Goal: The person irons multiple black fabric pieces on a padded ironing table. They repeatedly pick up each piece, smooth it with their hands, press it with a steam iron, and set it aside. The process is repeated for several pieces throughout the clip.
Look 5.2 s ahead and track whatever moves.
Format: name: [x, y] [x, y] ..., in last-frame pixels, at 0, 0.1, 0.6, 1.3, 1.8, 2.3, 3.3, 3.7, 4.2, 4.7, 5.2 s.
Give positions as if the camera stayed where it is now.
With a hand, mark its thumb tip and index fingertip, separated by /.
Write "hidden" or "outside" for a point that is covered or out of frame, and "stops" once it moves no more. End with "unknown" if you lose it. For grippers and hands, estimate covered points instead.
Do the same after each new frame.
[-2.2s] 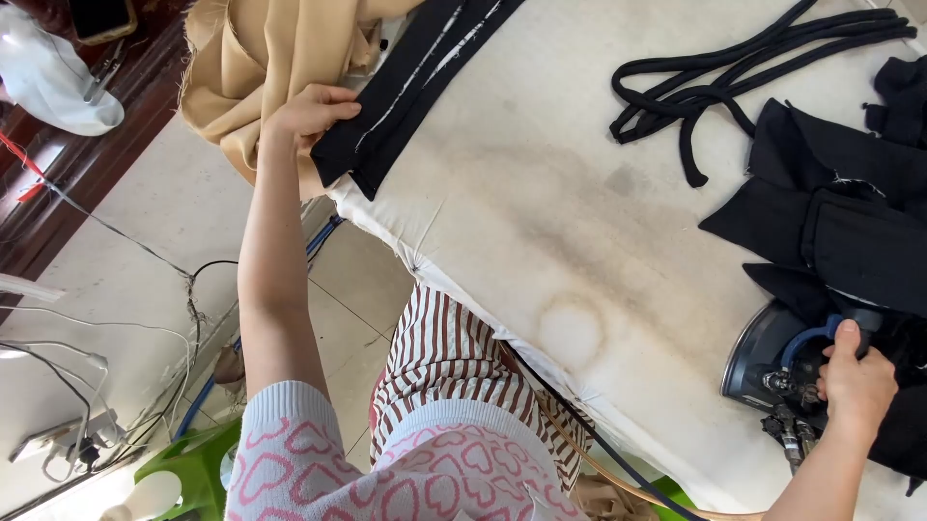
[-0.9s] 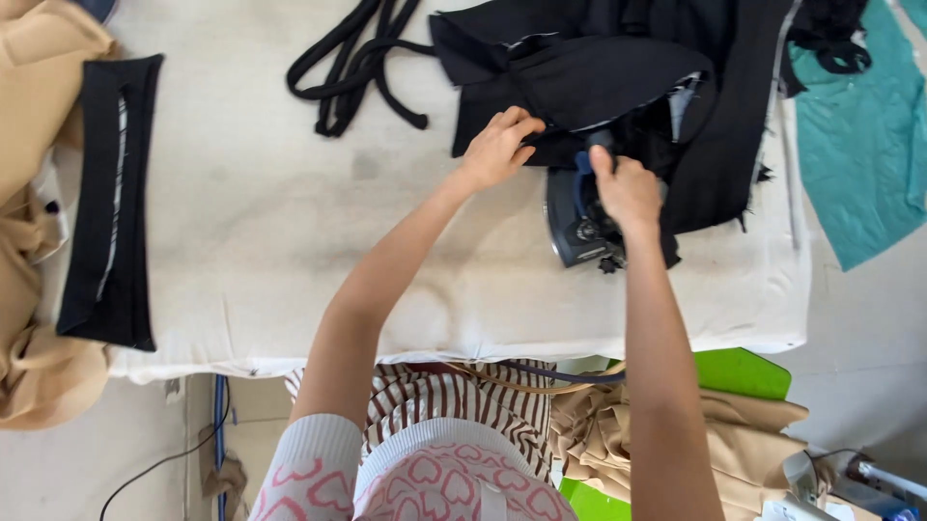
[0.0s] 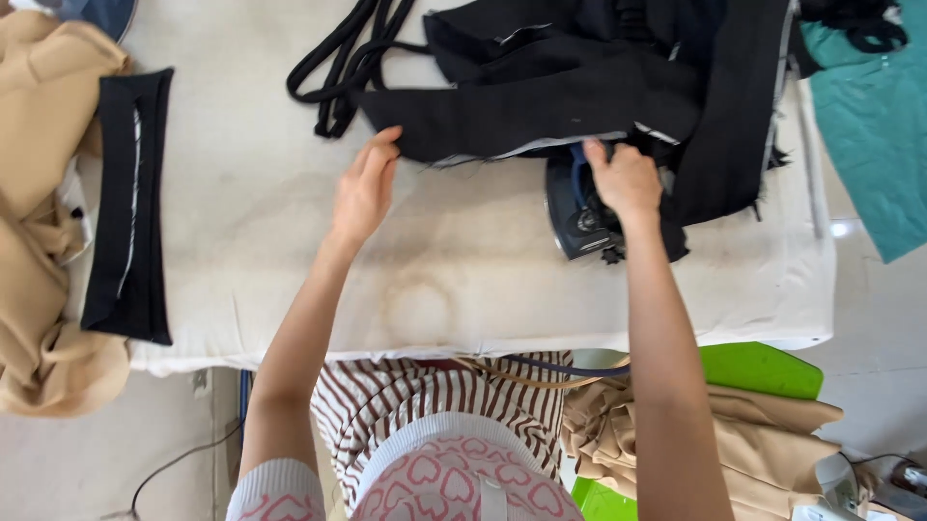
steam iron: [594, 200] [595, 201] [604, 200] [602, 197] [600, 195] [596, 201] [599, 198] [593, 196] [509, 175] [495, 150] [347, 207]
black fabric strip: [500, 119] [435, 156] [339, 216] [322, 236] [374, 212] [465, 199] [329, 235] [378, 207] [367, 208] [351, 214] [351, 207]
left hand: [390, 160]/[396, 157] [343, 211]/[348, 206] [272, 272]/[275, 272] [224, 284]/[210, 287] [462, 143]/[458, 150] [373, 220]/[340, 217] [410, 152]/[405, 144] [327, 199]/[300, 176] [296, 260]/[246, 238] [284, 271]/[215, 235] [265, 277]/[230, 255]
right hand: [590, 141]/[611, 162] [590, 140]/[614, 163] [600, 139]/[622, 168] [596, 142]/[620, 164] [595, 142]/[618, 164] [594, 140]/[612, 170] [597, 147]/[615, 166] [592, 145]/[609, 168] [506, 146]/[526, 159] [473, 113]/[501, 125] [311, 213]/[338, 192]

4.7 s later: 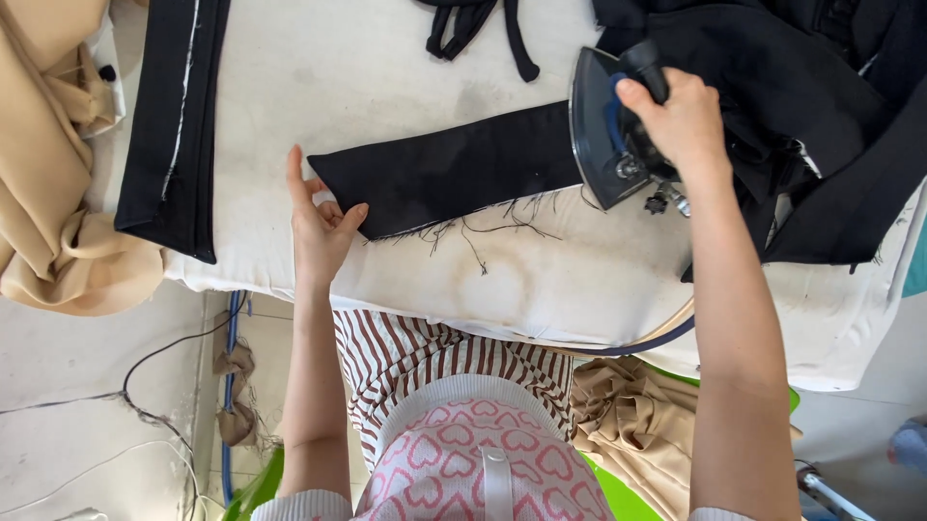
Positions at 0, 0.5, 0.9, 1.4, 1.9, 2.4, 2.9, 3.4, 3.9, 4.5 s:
steam iron: [620, 127] [445, 157] [348, 169] [464, 215] [459, 198] [381, 189] [600, 160] [723, 206] stops
black fabric strip: [456, 169] [461, 163] [461, 163] [461, 163] [461, 163] [461, 163] [461, 163] [461, 163] [470, 168] [495, 206]
left hand: [357, 211]/[290, 153] [335, 213]/[302, 179] [216, 242]/[207, 231] [273, 238]/[268, 221] [311, 266]/[304, 246] [284, 252]/[292, 239] [360, 234]/[375, 228] [390, 247]/[402, 225] [387, 216]/[389, 213] [384, 184]/[392, 168]
right hand: [622, 80]/[645, 103] [418, 162]/[449, 140] [302, 180]/[354, 150] [446, 231]/[478, 205] [436, 212]/[473, 200] [327, 192]/[366, 160] [604, 119]/[624, 149] [765, 146]/[794, 158] [584, 166]/[581, 154] [599, 175]/[595, 157]

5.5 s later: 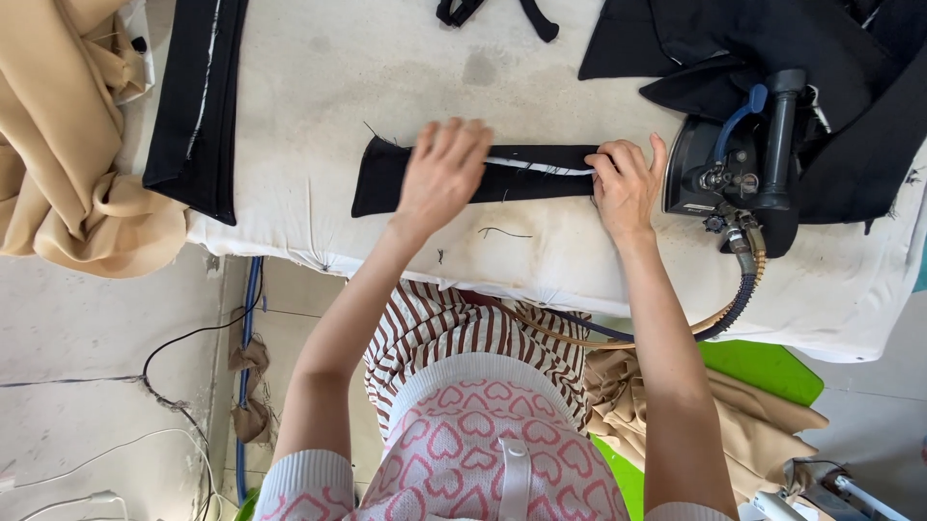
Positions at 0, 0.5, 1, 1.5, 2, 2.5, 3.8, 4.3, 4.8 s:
steam iron: [729, 159] [729, 159] [729, 159] [729, 159] [725, 154] [641, 180] [554, 171] stops
black fabric strip: [490, 174] [490, 176] [489, 176] [492, 174] [493, 175] [493, 175] [468, 173] [467, 172] [460, 171]
left hand: [482, 157]/[489, 133] [518, 207]/[516, 175] [540, 196]/[537, 164] [580, 208]/[586, 159] [582, 210]/[587, 155] [549, 208]/[545, 155] [376, 154]/[380, 162] [371, 160]/[366, 178] [363, 175]/[358, 183]
right hand: [600, 163]/[592, 162] [602, 176]/[592, 165] [600, 187]/[596, 164] [604, 196]/[596, 165] [769, 107]/[773, 122] [645, 151]/[678, 178] [551, 161]/[591, 162] [554, 160]/[592, 162] [545, 164]/[584, 165]

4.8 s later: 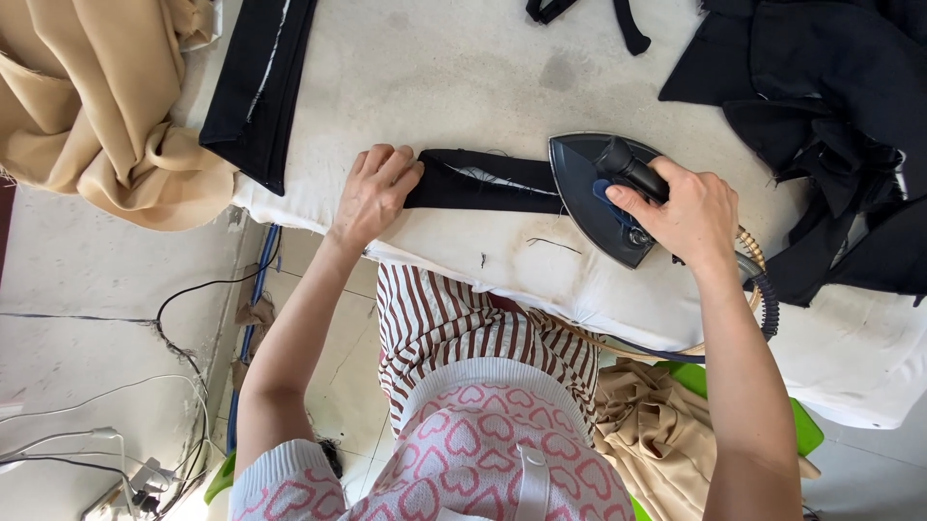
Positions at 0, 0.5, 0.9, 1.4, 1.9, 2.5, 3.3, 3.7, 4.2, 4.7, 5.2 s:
steam iron: [611, 194] [572, 186] [571, 184] [549, 183] [477, 156] [476, 153] [488, 154] [549, 167] [704, 201] [775, 180] [776, 178]
black fabric strip: [527, 185] [499, 182] [492, 178] [506, 164] [506, 164] [506, 164] [506, 164] [506, 164] [506, 164] [561, 189] [514, 136]
left hand: [420, 168]/[412, 175] [434, 152]/[431, 159] [428, 160]/[426, 163] [426, 158]/[414, 154] [248, 261]/[241, 280] [232, 254]/[202, 288] [319, 272]/[287, 296] [384, 231]/[380, 224] [427, 195]/[444, 182] [552, 170]/[540, 148] [525, 125]/[527, 112]
right hand: [611, 189]/[651, 196] [570, 180]/[608, 180] [571, 183]/[609, 183] [545, 186]/[581, 179] [457, 165]/[502, 153] [450, 159]/[507, 161] [473, 149]/[520, 156] [540, 140]/[590, 164] [730, 172]/[755, 197] [825, 133]/[803, 184] [818, 141]/[802, 176]

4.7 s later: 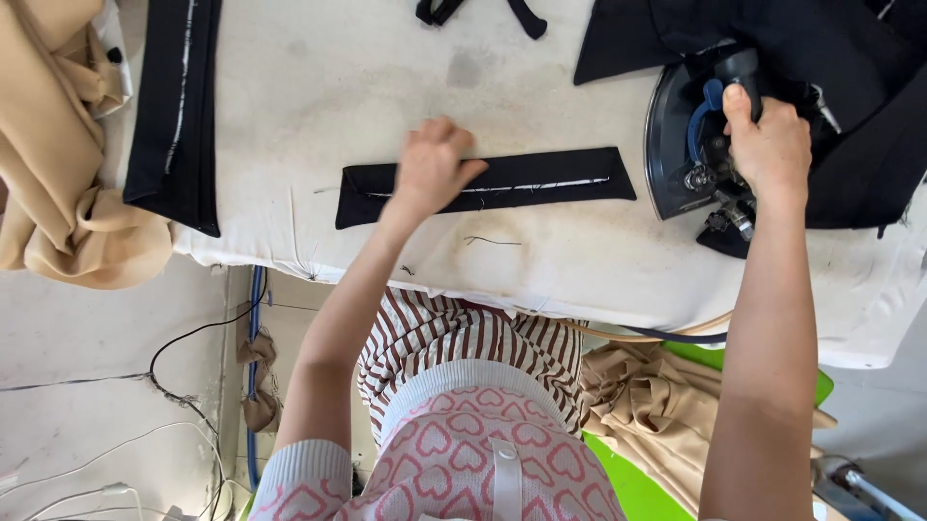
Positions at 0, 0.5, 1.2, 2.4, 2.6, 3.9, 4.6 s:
steam iron: [702, 137] [708, 134] [706, 133] [699, 145] [694, 149] [686, 152] [678, 157]
black fabric strip: [487, 184] [402, 150] [128, 75] [174, 86] stops
black fabric strip: hidden [744, 20] [744, 20] [744, 20] [748, 30] [518, 190] [519, 181]
left hand: [482, 166]/[464, 146] [433, 128]/[433, 116] [174, 74]/[151, 27] [599, 65]/[601, 30] [641, 16]/outside [600, 82]/[606, 63] [411, 228]/[395, 222]
right hand: [734, 83]/[729, 137] [734, 91]/[731, 128] [735, 84]/[734, 129] [724, 93]/[730, 126] [717, 100]/[723, 131] [697, 111]/[723, 144] [709, 151]/[718, 180]

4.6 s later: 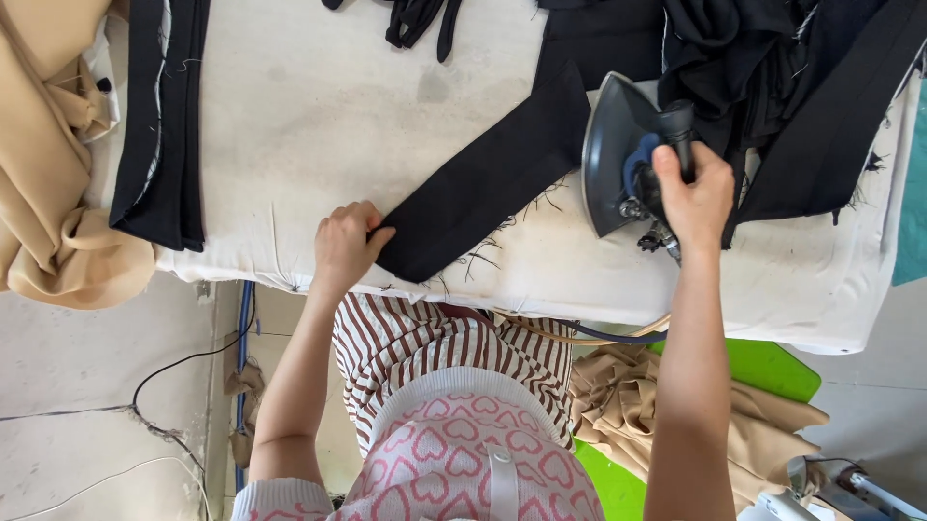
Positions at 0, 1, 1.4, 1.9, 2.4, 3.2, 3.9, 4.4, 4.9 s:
steam iron: [634, 156] [569, 128] [410, 213] [448, 179] [676, 167] [675, 160] stops
black fabric strip: [485, 181] [441, 170] [441, 170] [441, 170] [461, 182] [432, 206] [441, 194] stops
left hand: [390, 237]/[374, 232] [305, 232]/[296, 236] [250, 253]/[251, 260] [232, 274]/[234, 279] [393, 275]/[402, 253] [301, 189]/[305, 172] [326, 188]/[329, 182] [331, 187]/[331, 178] [320, 182]/[321, 175]
right hand: [659, 147]/[672, 174] [566, 102]/[609, 121] [385, 257]/[419, 219] [426, 169]/[475, 164] [710, 115]/[730, 142] [553, 159]/[545, 156] [551, 167]/[545, 164] [545, 169]/[539, 164] [557, 163]/[552, 158]

